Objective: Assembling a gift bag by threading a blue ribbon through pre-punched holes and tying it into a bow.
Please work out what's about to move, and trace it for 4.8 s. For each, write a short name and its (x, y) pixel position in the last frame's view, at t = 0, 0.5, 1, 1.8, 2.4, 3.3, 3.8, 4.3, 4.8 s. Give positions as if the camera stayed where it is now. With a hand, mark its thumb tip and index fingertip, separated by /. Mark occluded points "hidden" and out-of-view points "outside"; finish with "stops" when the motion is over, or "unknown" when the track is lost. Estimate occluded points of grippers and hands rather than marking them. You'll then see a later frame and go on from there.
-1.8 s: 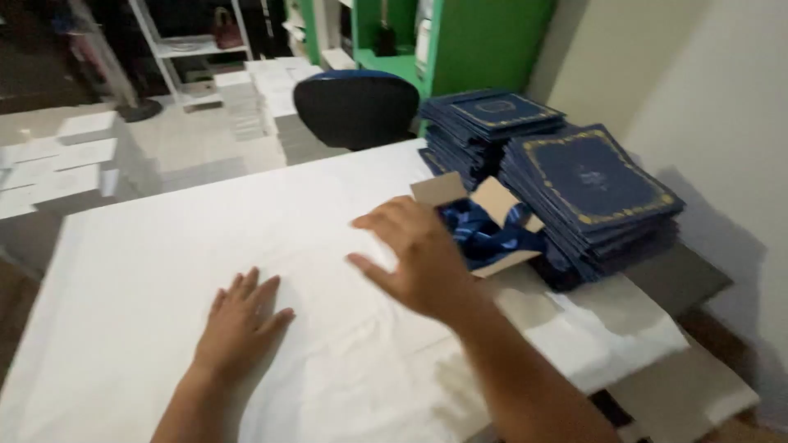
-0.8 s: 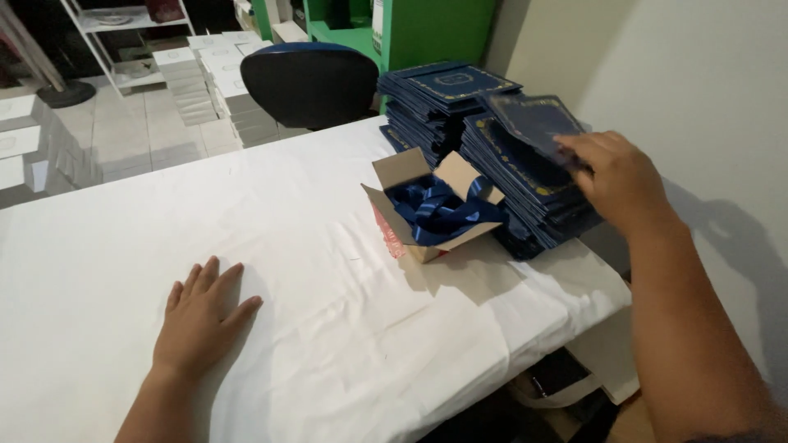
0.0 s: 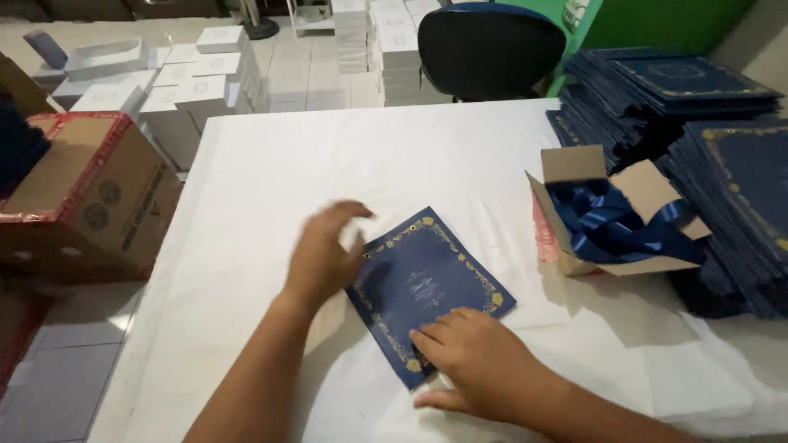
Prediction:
navy gift bag with gold floral border: (426, 293) (426, 294) (431, 315) stops
blue satin ribbon strip: hidden hidden hidden (480, 276) (489, 274) (512, 265) (520, 245) (514, 242) (510, 242)
left hand: (357, 234)/(371, 218) (417, 283)/(417, 237) (437, 313)/(431, 248) (436, 341)/(377, 214) (382, 243)/(379, 261) (426, 256)/(415, 251) (410, 249)/(414, 239) (428, 263)/(426, 224) (415, 250)/(413, 214)
right hand: (413, 407)/(413, 337) (418, 339)/(435, 262) (652, 253)/(653, 218) (427, 272)/(427, 258) (607, 301)/(612, 320) (424, 240)/(422, 227) (440, 228)/(451, 250) (429, 246)/(415, 209) (435, 243)/(431, 211)

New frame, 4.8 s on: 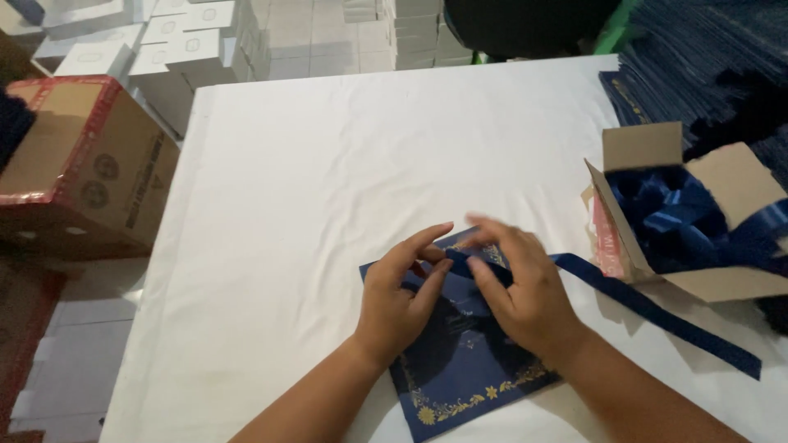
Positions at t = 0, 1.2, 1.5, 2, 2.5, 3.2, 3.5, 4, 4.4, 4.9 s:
blue satin ribbon strip: (573, 265) (583, 268) (582, 269) (580, 267) (581, 268) (585, 284) (578, 280) (581, 281) (602, 284) (573, 287)
left hand: (447, 265)/(446, 223) (450, 262)/(453, 253) (451, 265)/(458, 253) (449, 268)/(456, 257) (452, 273)/(458, 265) (450, 276)/(460, 266) (436, 264)/(448, 254) (454, 266)/(458, 262) (465, 265)/(438, 216) (440, 256)/(436, 265)
right hand: (473, 260)/(469, 219) (463, 268)/(460, 241) (470, 261)/(457, 260) (468, 268)/(459, 265) (466, 272)/(456, 268) (463, 260)/(458, 270) (467, 256)/(460, 269) (465, 259)/(459, 267) (493, 236)/(493, 246) (469, 256)/(472, 264)

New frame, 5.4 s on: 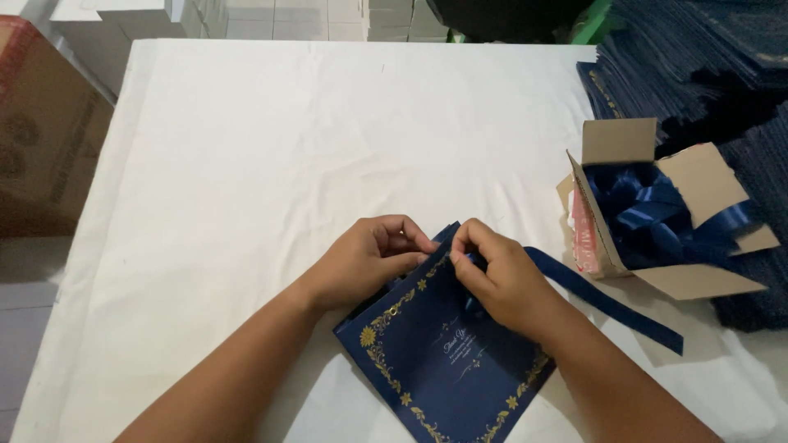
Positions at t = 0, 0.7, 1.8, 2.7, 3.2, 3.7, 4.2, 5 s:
navy gift bag with gold floral border: (451, 342) (451, 344) (446, 348) (452, 356) (450, 353) (444, 352) (451, 354) (438, 362)
blue satin ribbon strip: (552, 267) (553, 265) (543, 264) (545, 263) (551, 267) (554, 283) (481, 273) (365, 225)
left hand: (426, 262)/(437, 255) (436, 263)/(442, 212) (440, 262)/(439, 201) (435, 273)/(450, 222) (434, 264)/(440, 214) (349, 183)/(330, 131) (434, 282)/(453, 252) (296, 157)/(346, 166)
right hand: (452, 251)/(458, 258) (454, 253)/(462, 263) (446, 263)/(455, 266) (446, 273)/(459, 278) (441, 276)/(451, 271) (455, 257)/(439, 249) (506, 284)/(507, 279) (430, 231)/(434, 238)

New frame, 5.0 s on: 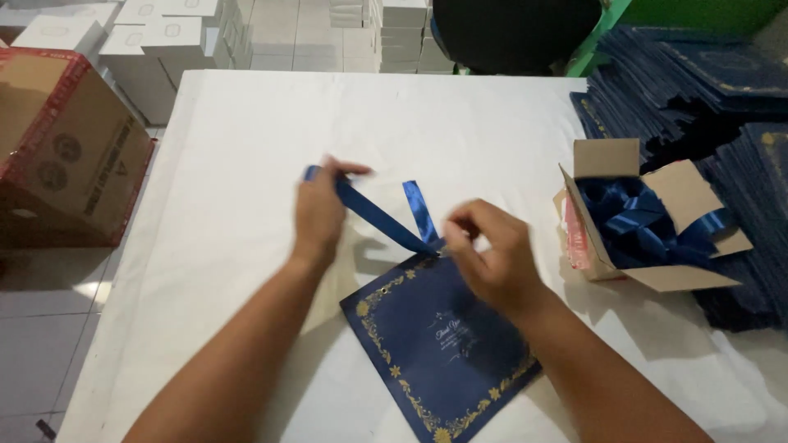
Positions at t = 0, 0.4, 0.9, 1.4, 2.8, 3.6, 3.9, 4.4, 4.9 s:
navy gift bag with gold floral border: (448, 336) (454, 336) (474, 337) stops
blue satin ribbon strip: (384, 223) (344, 205) (486, 215) (449, 255) (460, 250) (459, 257) stops
left hand: (327, 162)/(369, 171) (221, 109)/(261, 108) (447, 255)/(479, 228) (425, 242)/(424, 257) (423, 255)/(429, 244) (415, 262)/(424, 257) (412, 248)/(422, 251) (419, 248)/(425, 259) (417, 277)/(415, 267)
right hand: (442, 223)/(445, 230) (420, 272)/(416, 208) (452, 249)/(423, 236) (429, 257)/(436, 237) (440, 251)/(433, 247) (431, 252)/(423, 261) (432, 245)/(430, 256) (427, 246)/(424, 251) (430, 253)/(434, 260)

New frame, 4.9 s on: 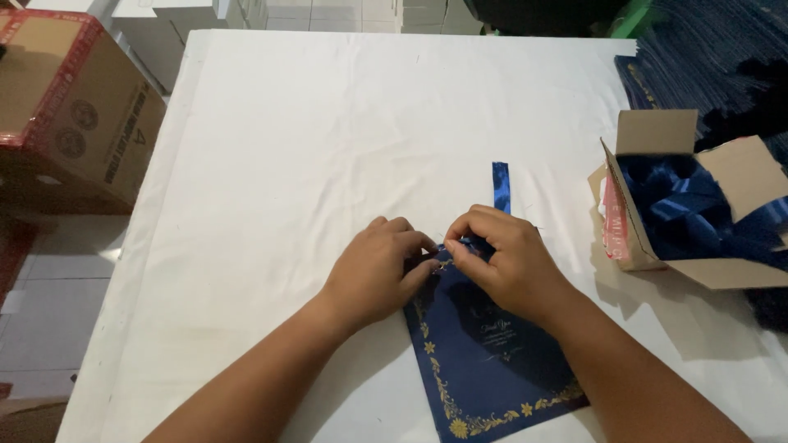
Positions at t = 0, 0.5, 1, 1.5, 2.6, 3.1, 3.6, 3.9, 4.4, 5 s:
navy gift bag with gold floral border: (492, 332) (479, 335) (475, 313) (475, 313) (473, 309) (474, 330) (447, 383) (450, 367) (444, 353) (443, 350)
blue satin ribbon strip: (474, 246) (485, 236) (472, 216) (471, 211) (455, 222) (442, 270) (445, 304) (444, 289) (443, 276) (449, 269)
left hand: (432, 263)/(431, 252) (424, 267)/(424, 265) (421, 250)/(421, 255) (414, 250)/(423, 249) (356, 203)/(355, 174) (366, 200)/(356, 202) (400, 250)/(371, 272) (390, 252)/(381, 246) (379, 215)/(369, 217) (415, 269)/(414, 263)
right hand: (447, 237)/(452, 245) (436, 269)/(443, 274) (431, 260)/(439, 263) (434, 268)/(442, 270) (419, 335)/(434, 262) (502, 190)/(482, 202) (470, 253)/(492, 261) (471, 228)/(483, 238) (471, 202)/(490, 215) (460, 212)/(481, 247)

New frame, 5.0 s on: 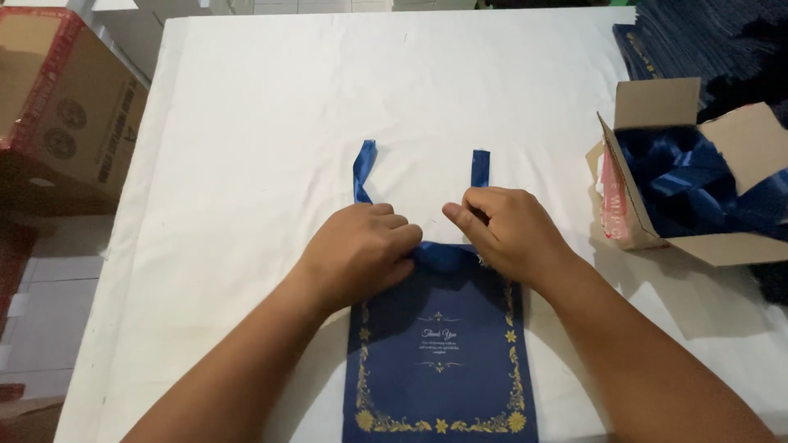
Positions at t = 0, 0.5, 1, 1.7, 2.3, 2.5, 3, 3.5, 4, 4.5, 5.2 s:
navy gift bag with gold floral border: (438, 340) (438, 340) (449, 355) stops
blue satin ribbon strip: (441, 256) (441, 256) (436, 270) (441, 279) (460, 268) (461, 266) (442, 281) stops
left hand: (407, 258)/(405, 252) (394, 213)/(349, 235) (389, 223)/(384, 219) (391, 196)/(373, 206) (481, 280)/(468, 259) (474, 295)/(469, 258) (390, 180)/(369, 188) (418, 176)/(403, 197) (405, 173)/(397, 123) (386, 165)/(413, 138) (372, 158)/(396, 152)
right hand: (449, 197)/(474, 233) (477, 218)/(506, 243) (460, 220)/(469, 225) (454, 195)/(469, 197) (453, 191)/(469, 196) (457, 189)/(477, 195) (482, 162)/(499, 187) (451, 180)/(470, 175) (479, 165)/(463, 172) (503, 164)/(460, 170) (478, 171)/(510, 194)

